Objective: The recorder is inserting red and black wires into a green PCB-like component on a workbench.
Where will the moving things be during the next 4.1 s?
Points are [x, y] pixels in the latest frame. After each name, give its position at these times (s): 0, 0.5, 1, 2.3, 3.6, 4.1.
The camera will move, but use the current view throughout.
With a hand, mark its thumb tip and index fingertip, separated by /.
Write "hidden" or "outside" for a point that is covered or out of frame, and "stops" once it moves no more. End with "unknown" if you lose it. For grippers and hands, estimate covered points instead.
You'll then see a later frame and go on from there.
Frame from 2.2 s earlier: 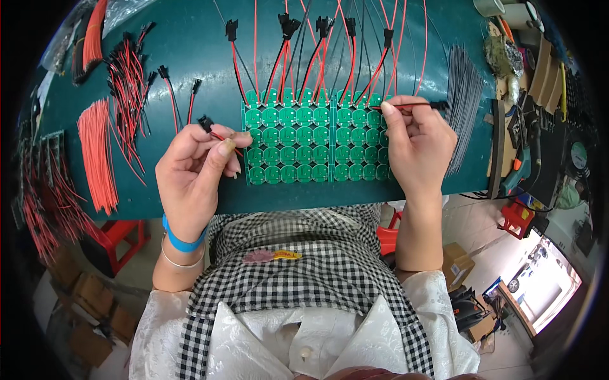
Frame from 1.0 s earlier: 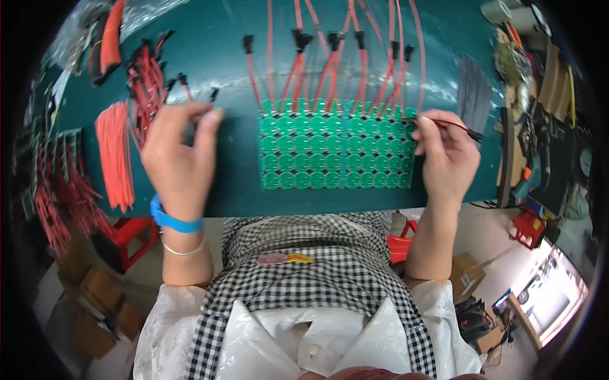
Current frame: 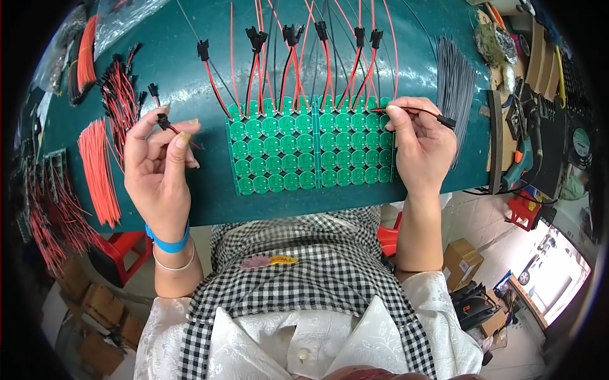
red-black lead with black plug: [415, 110] [414, 110] [395, 108] [380, 93] [404, 99] [390, 90]
red-black lead with black plug: [179, 134] [196, 136] [187, 137] [266, 152] stops
left hand: [177, 133]/[169, 116] [195, 138]/[194, 134] [191, 141]/[188, 136] [262, 161]/[258, 160] stops
right hand: [389, 105]/[391, 104] [387, 104]/[390, 103] [378, 106]/[389, 109] [371, 100]/[387, 99] [380, 102]/[391, 106] [370, 99]/[384, 104]

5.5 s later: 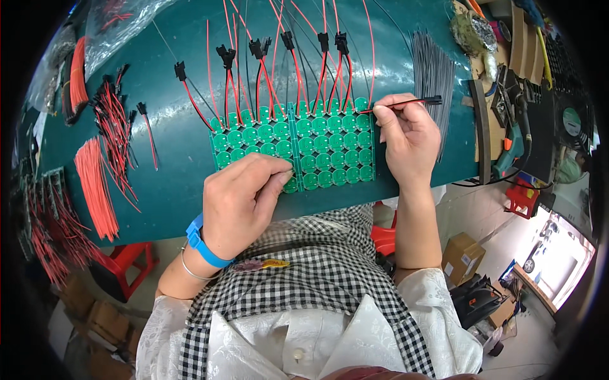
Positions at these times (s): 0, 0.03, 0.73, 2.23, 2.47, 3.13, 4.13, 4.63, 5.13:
red-black lead with black plug: [400, 104] [400, 104] [402, 102] [375, 75] stops
bunch of black wires: hidden hidden hidden hidden hidden hidden [503, 152] [451, 118] [382, 115]
bunch of red wires: hidden hidden hidden hidden hidden hidden hidden [90, 188] [136, 155]
left hand: [282, 173]/[285, 166] [282, 173]/[284, 166] [280, 175]/[282, 169] [276, 174]/[279, 170] [166, 170]/[150, 165] [106, 188]/[102, 201] [102, 187]/[97, 195] [87, 194]/[84, 193] [166, 149]/[167, 139]
right hand: [376, 107]/[380, 109] [375, 107]/[380, 109] [376, 105]/[379, 108] [463, 107]/[463, 101] [449, 120]/[456, 114] [459, 122]/[464, 113] [489, 145]/[486, 135] [407, 123]/[409, 120] [311, 147]/[314, 139]

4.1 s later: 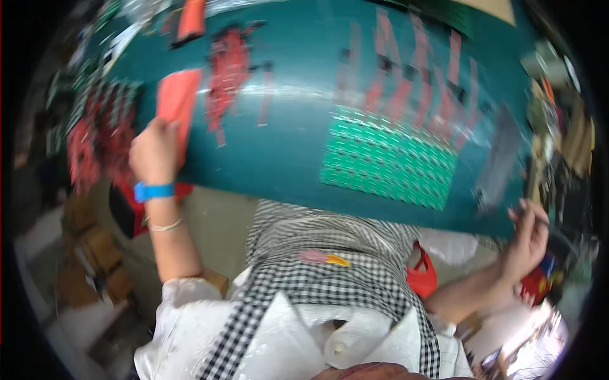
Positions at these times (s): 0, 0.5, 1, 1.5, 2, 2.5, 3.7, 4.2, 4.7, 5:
bunch of black wires: [538, 220] [508, 180] [471, 159] [432, 115] [423, 116] [425, 117] [423, 115] [421, 115] [417, 113] [416, 111]
bunch of red wires: hidden [160, 118] [256, 104] [312, 76] [306, 77] [302, 82] [296, 82] [282, 92] [285, 81] [288, 85]
left hand: [175, 122]/[165, 128] [155, 122]/[150, 120] [289, 113]/[292, 105] [313, 123]/[314, 119] [336, 129]/[334, 122] [336, 131]/[335, 122] [334, 137]/[334, 127] [330, 138]/[329, 131] stops
right hand: [529, 212]/[529, 203] [476, 174]/[477, 172] [413, 165]/[416, 160] [371, 140]/[375, 133] [365, 131]/[369, 126] stops

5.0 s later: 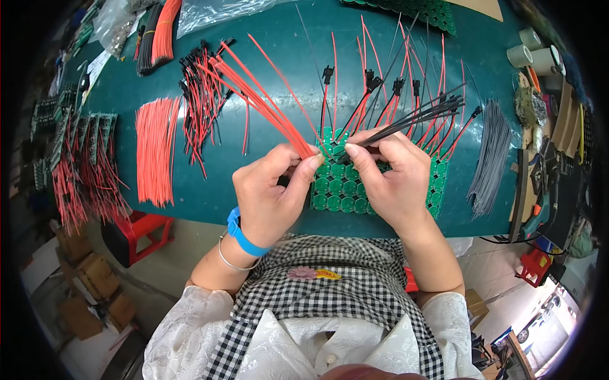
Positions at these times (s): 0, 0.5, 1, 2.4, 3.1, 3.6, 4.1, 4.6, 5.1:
bunch of black wires: [403, 123] [403, 124] [369, 97] [420, 124] [404, 117] [361, 108] [446, 146] [432, 127] [431, 125]
bunch of red wires: [266, 107] [266, 107] [267, 109] [297, 102] [296, 101] [296, 99] [311, 97] [325, 97] [285, 114]
left hand: [317, 158]/[312, 155] [316, 159]/[310, 157] [321, 161]/[315, 157] [339, 159]/[328, 159] [338, 157]/[330, 155] [340, 156]/[330, 153] [341, 158]/[332, 153] [336, 155]/[333, 141] [342, 162]/[336, 156]
right hand: [350, 146]/[355, 142] [349, 147]/[355, 142] [343, 149]/[343, 128] [365, 150]/[369, 147] [359, 154]/[363, 150] [353, 151]/[357, 144] [391, 159]/[394, 151] [379, 151]/[384, 151] [379, 151]/[386, 149]

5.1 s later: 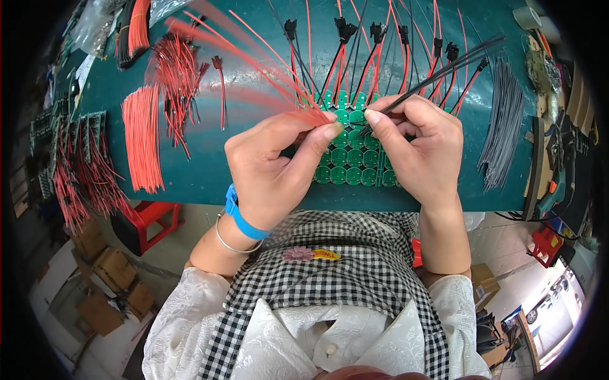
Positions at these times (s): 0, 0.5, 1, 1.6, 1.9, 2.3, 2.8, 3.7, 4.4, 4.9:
bunch of black wires: [430, 81] [418, 88] [455, 99] [431, 92] [410, 97] [472, 121] [468, 114] stops
bunch of red wires: [257, 81] [273, 69] [302, 59] [267, 64] [293, 103] [284, 77] [292, 69] [289, 77] [285, 80] [306, 61]
left hand: [326, 127]/[320, 121] [340, 122]/[331, 116] [337, 121]/[327, 114] [332, 123]/[328, 113] [356, 129]/[350, 125] [356, 123]/[348, 117] [354, 123]/[347, 118] [351, 127]/[349, 116] [350, 129]/[347, 117] [349, 123]/[344, 113]
right hand: [370, 112]/[378, 110] [382, 116]/[385, 105] [385, 116]/[387, 110] [373, 116]/[379, 108] [386, 117]/[392, 102] [401, 127]/[405, 120] [399, 123]/[402, 115] [400, 121]/[402, 112] [398, 119]/[401, 114] [396, 117]/[399, 113]

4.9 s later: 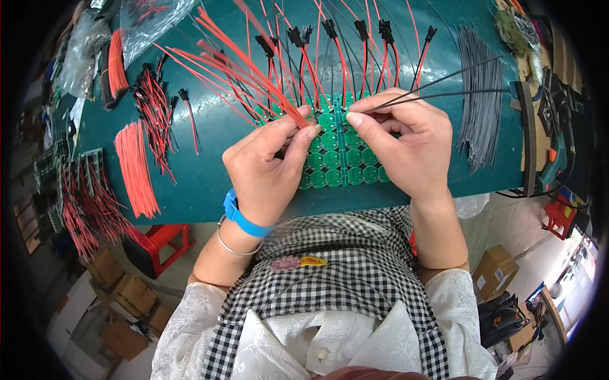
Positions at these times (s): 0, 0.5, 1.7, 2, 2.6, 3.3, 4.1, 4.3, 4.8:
bunch of black wires: [428, 91] [420, 101] [383, 73] [406, 61] [385, 66] hidden hidden hidden hidden
bunch of red wires: [259, 78] [212, 131] [271, 87] [306, 65] [245, 78] [216, 115] [231, 97] [230, 97] [289, 59]
left hand: [311, 129]/[304, 120] [297, 133]/[295, 120] [329, 128]/[321, 121] [324, 123]/[320, 106] [309, 134]/[301, 113] [284, 144]/[284, 139] [298, 140]/[295, 134] [296, 144]/[299, 135] [339, 129]/[332, 127]
right hand: [353, 114]/[357, 109] [354, 115]/[355, 111] [357, 107]/[364, 62] [375, 99]/[381, 66] [368, 102]/[370, 77] [331, 119]/[344, 121] [335, 111]/[352, 111] [393, 115]/[413, 118] [486, 131]/[492, 118]

